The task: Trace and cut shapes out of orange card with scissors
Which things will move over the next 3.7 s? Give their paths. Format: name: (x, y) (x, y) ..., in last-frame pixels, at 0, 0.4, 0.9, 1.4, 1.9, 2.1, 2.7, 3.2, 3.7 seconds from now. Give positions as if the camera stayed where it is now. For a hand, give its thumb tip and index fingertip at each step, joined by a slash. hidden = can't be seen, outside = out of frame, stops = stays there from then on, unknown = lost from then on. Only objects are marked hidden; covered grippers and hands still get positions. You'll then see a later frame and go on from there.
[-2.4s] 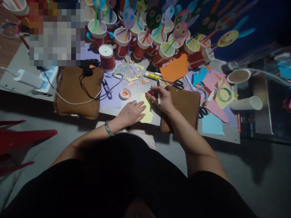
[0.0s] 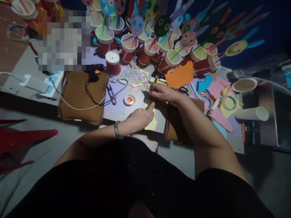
slim pen with dark ends: (155, 83) (154, 84) (157, 84) (159, 87) (165, 88) (169, 90) (170, 101) (168, 106) (160, 112)
right hand: (149, 94)/(151, 95) (149, 94)/(151, 94) (151, 93)/(154, 94) (152, 92)/(156, 94) (156, 92)/(159, 95) (157, 92)/(161, 97) (161, 100)/(163, 104) (158, 104)/(159, 107) (153, 108)/(151, 109)

